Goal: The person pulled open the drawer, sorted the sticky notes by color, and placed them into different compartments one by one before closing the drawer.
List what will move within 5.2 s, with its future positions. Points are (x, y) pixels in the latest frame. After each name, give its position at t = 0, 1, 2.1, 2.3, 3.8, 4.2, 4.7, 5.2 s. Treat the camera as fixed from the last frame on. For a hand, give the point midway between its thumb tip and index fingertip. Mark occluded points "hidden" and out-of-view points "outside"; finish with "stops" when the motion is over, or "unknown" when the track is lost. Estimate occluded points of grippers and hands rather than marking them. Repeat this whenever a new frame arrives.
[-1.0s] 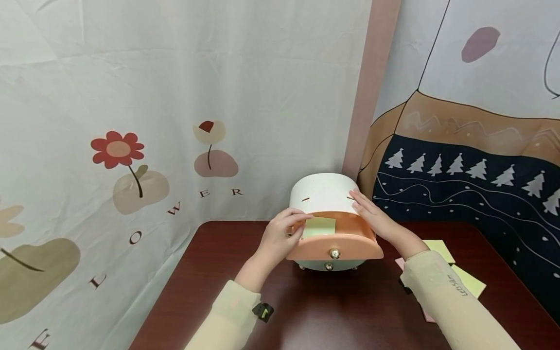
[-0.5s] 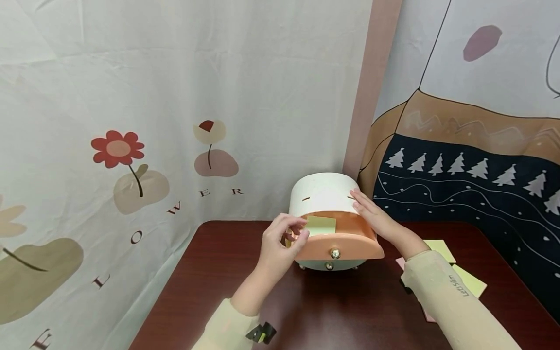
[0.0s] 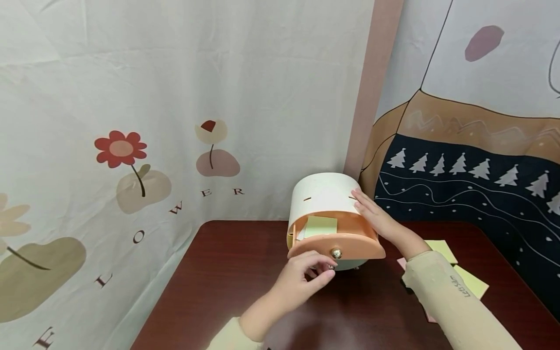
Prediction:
peach drawer with gold knob: (337, 244) (337, 244) (335, 235) (335, 234) (332, 224) stops
left hand: (328, 271) (335, 259) (333, 245) (333, 244) (330, 231) (329, 231) (335, 250) (304, 212)

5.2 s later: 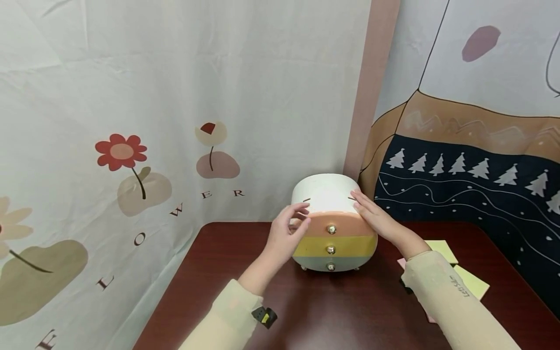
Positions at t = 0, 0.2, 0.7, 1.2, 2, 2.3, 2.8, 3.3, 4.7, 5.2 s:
yellow drawer with gold knob: (332, 246) (332, 246) (332, 246) (332, 246) (332, 246) (332, 246) (332, 246) (332, 246) (323, 250) (322, 254)
right hand: (347, 198) (346, 199) (346, 198) (346, 198) (371, 205) (373, 235) (350, 262) (322, 262) (323, 250) (324, 254)

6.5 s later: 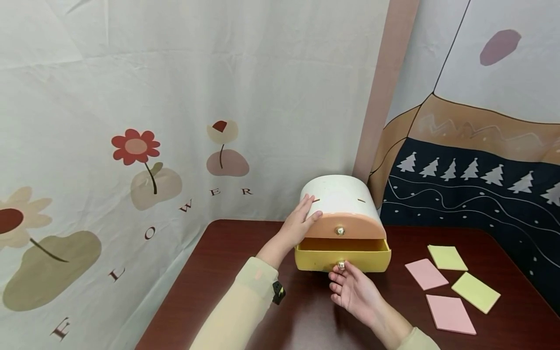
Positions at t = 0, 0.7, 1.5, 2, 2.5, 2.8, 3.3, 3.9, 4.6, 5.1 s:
right hand: (333, 266) (333, 272) (333, 277) (334, 280) (333, 281) (340, 299) (376, 300) (401, 279) (415, 272) (422, 278)

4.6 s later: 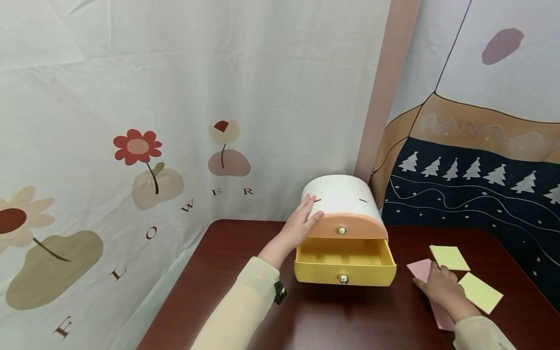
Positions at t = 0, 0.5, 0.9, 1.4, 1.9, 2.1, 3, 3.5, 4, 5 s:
pink sticky note pad: (423, 271) (425, 271) (424, 269) (421, 267) (416, 266) (414, 265) (413, 263) (411, 256) (413, 247) (392, 250)
right hand: (417, 273) (424, 279) (423, 278) (422, 270) (417, 264) (415, 264) (411, 266) (408, 260) (413, 255) (394, 262)

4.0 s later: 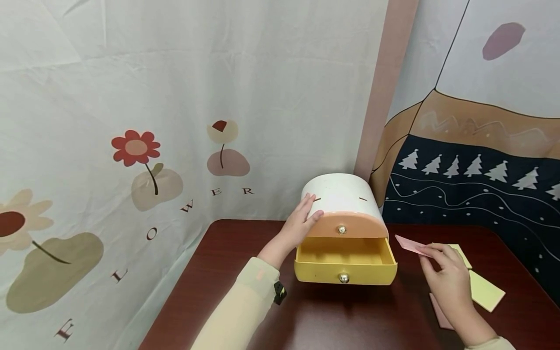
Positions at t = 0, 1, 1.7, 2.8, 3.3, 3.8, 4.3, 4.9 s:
pink sticky note pad: (413, 246) (392, 251) (373, 252) (360, 250) (356, 247) (355, 246) (355, 247) (356, 251)
right hand: (414, 254) (395, 261) (375, 263) (359, 256) (355, 253) stops

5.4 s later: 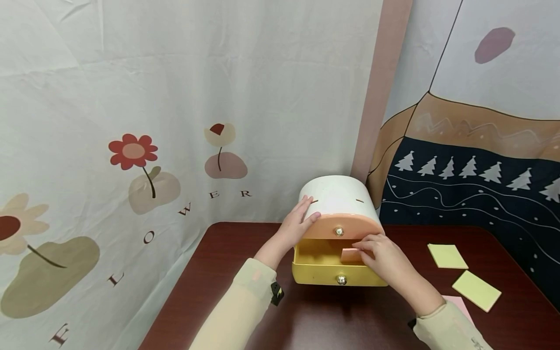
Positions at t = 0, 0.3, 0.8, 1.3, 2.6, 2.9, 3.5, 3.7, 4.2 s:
pink sticky note pad: (458, 306) (458, 306) (458, 306) (458, 306) (445, 311) (445, 311) (442, 310) stops
right hand: (349, 251) (350, 251) (360, 249) (385, 253) (444, 312) (445, 315) (440, 321) (440, 320) (440, 313)

